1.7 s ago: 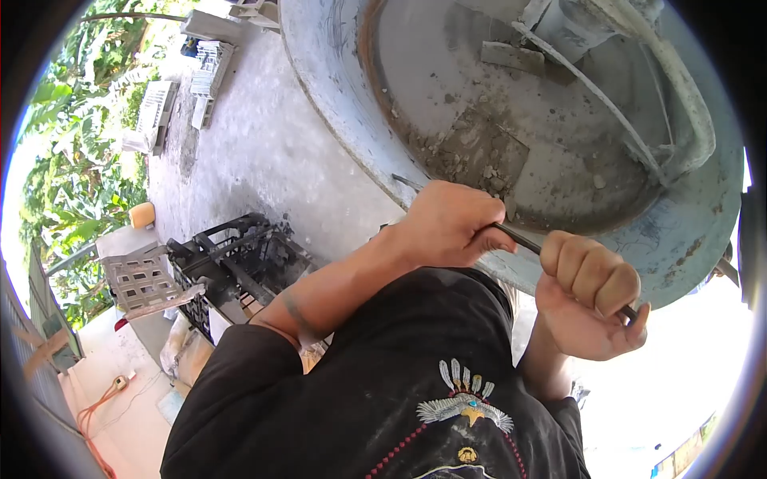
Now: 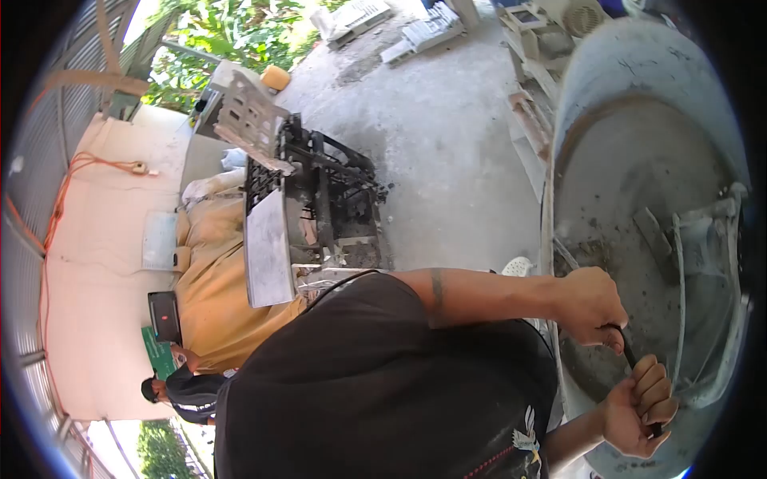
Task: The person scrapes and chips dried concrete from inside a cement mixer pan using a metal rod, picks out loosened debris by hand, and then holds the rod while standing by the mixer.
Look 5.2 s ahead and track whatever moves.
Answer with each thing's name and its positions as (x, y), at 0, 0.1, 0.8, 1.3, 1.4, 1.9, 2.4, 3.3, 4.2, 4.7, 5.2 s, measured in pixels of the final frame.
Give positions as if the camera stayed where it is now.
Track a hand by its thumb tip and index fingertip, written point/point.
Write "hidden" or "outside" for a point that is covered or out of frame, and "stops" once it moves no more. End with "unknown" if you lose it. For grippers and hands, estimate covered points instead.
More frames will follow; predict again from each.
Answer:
dark metal rod: (616, 332) (630, 361) (632, 323) (635, 327) (644, 348) (649, 358) (665, 345) (644, 321) (606, 323) (591, 364) (585, 373)
left hand: (610, 355)/(601, 333) (619, 378)/(610, 353) (610, 343)/(605, 313) (617, 344)/(606, 315) (626, 367)/(617, 337) (635, 371)/(627, 343) (636, 352)/(626, 327) (630, 322)/(607, 302) (596, 327)/(582, 307) (584, 350)/(572, 328) (580, 357)/(568, 334)
right hand: (657, 435)/(641, 422) (665, 463)/(648, 452) (685, 408)/(656, 406) (685, 403)/(653, 397) (693, 424)/(662, 424) unknown

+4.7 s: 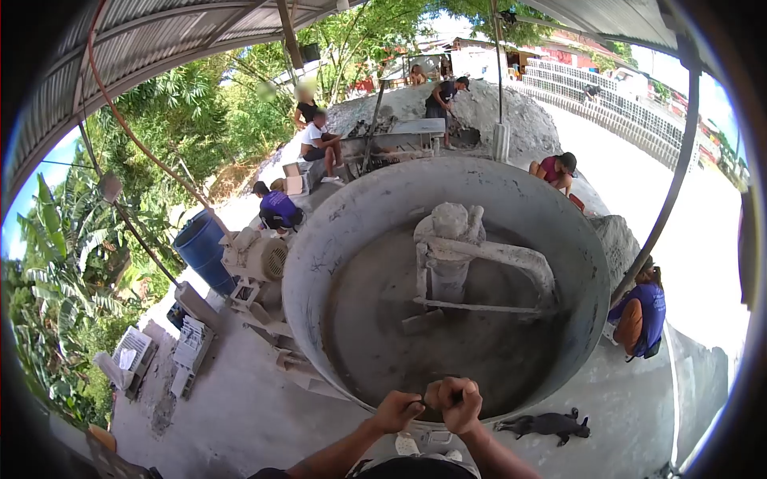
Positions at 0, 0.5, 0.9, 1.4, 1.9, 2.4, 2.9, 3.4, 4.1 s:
dark metal rod: (423, 402) (437, 407) (445, 404) (423, 391) (376, 384) hidden hidden hidden hidden
left hand: (426, 405)/(413, 411) (436, 409)/(422, 415) (440, 408)/(438, 416) (419, 391)/(410, 405) (376, 387)/(373, 400) (374, 391)/(365, 397) (376, 394)/(371, 399) (376, 393)/(369, 399) (364, 377)/(356, 385)
right hand: (472, 387)/(450, 408) (491, 390)/(467, 411) (487, 381)/(467, 403) (460, 357)/(440, 382) (406, 357)/(386, 378) (395, 373)/(376, 393) (383, 385)/(368, 399) (391, 389)/(375, 402) (374, 356)/(363, 377)

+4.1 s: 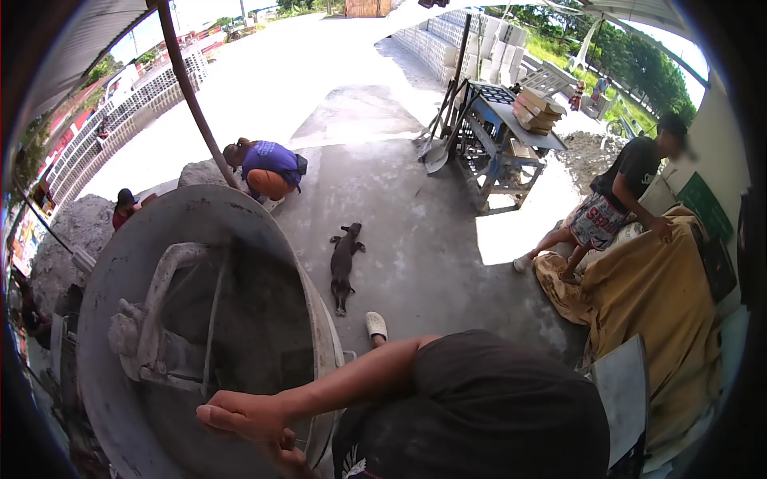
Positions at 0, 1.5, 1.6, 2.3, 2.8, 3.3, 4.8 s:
dark metal rod: hidden (257, 461) (263, 446) (269, 440) (263, 446) (262, 445) (261, 459)
left hand: (261, 434)/(277, 443) (268, 449)/(289, 453) (270, 437)/(289, 444) (274, 433)/(290, 443) (268, 437)/(286, 452) (270, 438)/(289, 449) (266, 449)/(290, 452)
right hand: (197, 404)/(235, 423) (206, 440)/(246, 453) (216, 416)/(248, 433) (219, 400)/(247, 426) (216, 400)/(245, 429) (216, 396)/(248, 426) (202, 453)/(243, 458)

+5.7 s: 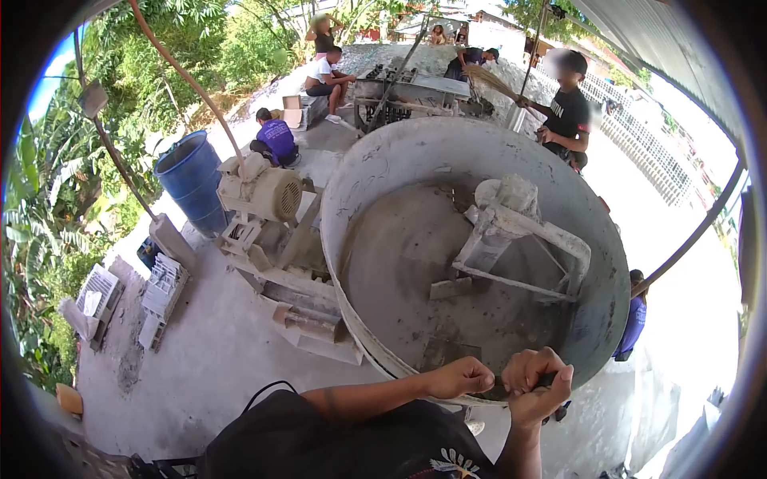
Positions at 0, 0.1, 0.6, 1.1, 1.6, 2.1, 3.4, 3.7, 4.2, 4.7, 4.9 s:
dark metal rod: (499, 381) (496, 376) (496, 377) (492, 368) (494, 368) (488, 375) (489, 378) (502, 386) (496, 375) (481, 373) (484, 380)
left hand: (493, 377)/(469, 388) (489, 374)/(468, 386) (488, 375)/(467, 386) (488, 367)/(465, 379) (485, 368)/(465, 378) (478, 379)/(469, 390) (477, 376)/(462, 389) (490, 391)/(475, 401) (487, 388)/(478, 391) (461, 374)/(449, 386) (467, 381)/(462, 391)
right hand: (573, 357)/(531, 379) (567, 352)/(528, 373) (562, 356)/(524, 376) (558, 338)/(525, 359) (552, 342)/(520, 362) (530, 353)/(504, 369) (539, 362)/(509, 377) (566, 381)/(524, 391) (533, 367)/(502, 380) (527, 353)/(498, 369) (524, 371)/(492, 382)

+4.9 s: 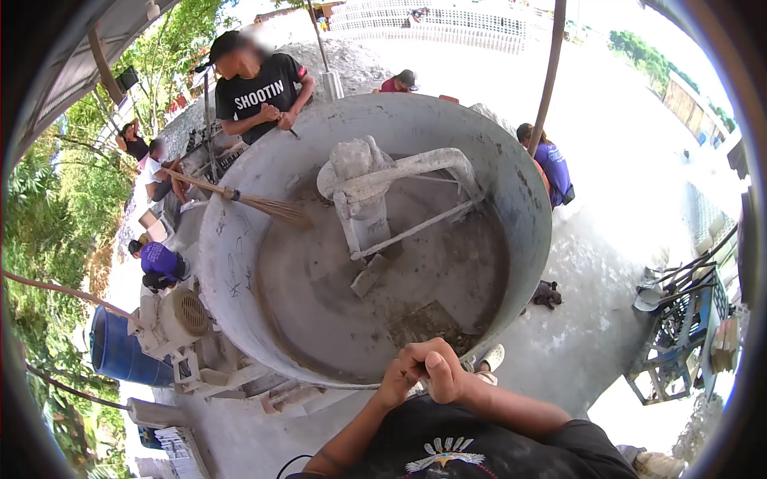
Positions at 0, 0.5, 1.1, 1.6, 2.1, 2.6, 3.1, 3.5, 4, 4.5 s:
dark metal rod: (421, 369) (416, 347) (421, 372) (418, 378) (403, 363) (407, 352) (413, 356) (418, 355) (417, 356) (406, 363)
left hand: (412, 376)/(422, 379) (409, 350)/(411, 368) (411, 369)/(415, 380) (413, 376)/(416, 383) (394, 364)/(405, 374) (407, 360)/(415, 371) (414, 360)/(421, 371) (414, 353)/(418, 371) (414, 359)/(418, 373) (414, 364)/(415, 379)
right hand: (433, 356)/(424, 373) (423, 299)/(418, 331) (442, 346)/(433, 366) (432, 362)/(428, 379) (394, 324)/(401, 352) (408, 309)/(407, 339) (424, 317)/(421, 347) (442, 310)/(432, 344) (428, 316)/(423, 344) (424, 324)/(419, 355)

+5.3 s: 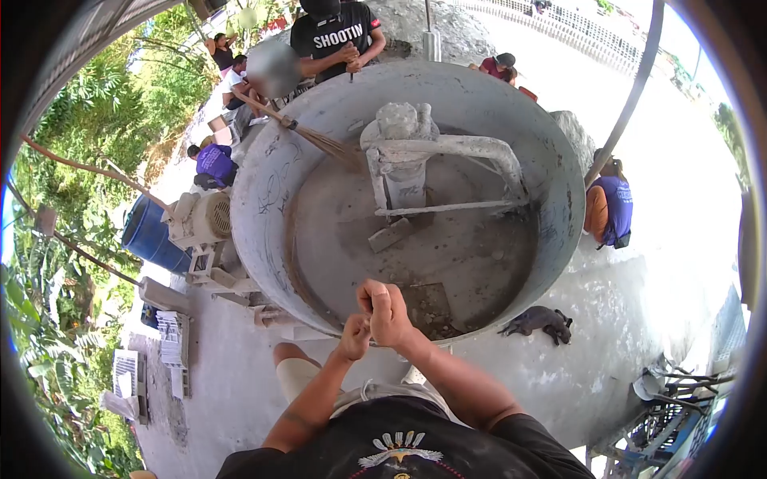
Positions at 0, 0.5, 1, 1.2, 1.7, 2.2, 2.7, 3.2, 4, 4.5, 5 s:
dark metal rod: (370, 321) (377, 341) (359, 337) (352, 335) (377, 318) (350, 304) (346, 291) (340, 288) (350, 292) (356, 285) hidden
left hand: (370, 325)/(375, 334) (328, 370)/(320, 375) (348, 378)/(343, 373) (356, 360)/(349, 344) (378, 325)/(383, 332) (366, 311)/(371, 325) (362, 294)/(364, 322) (350, 293)/(359, 321) (366, 294)/(368, 313) (364, 283)/(367, 311) (366, 292)/(381, 301)
right hand: (378, 283)/(373, 308) (383, 333)/(384, 344) (365, 325)/(374, 336) (353, 315)/(364, 332) (372, 269)/(370, 304) (331, 243)/(332, 281) (350, 225)/(343, 265) (324, 230)/(327, 270) (335, 230)/(334, 266) (347, 217)/(341, 255) (325, 239)/(326, 272)

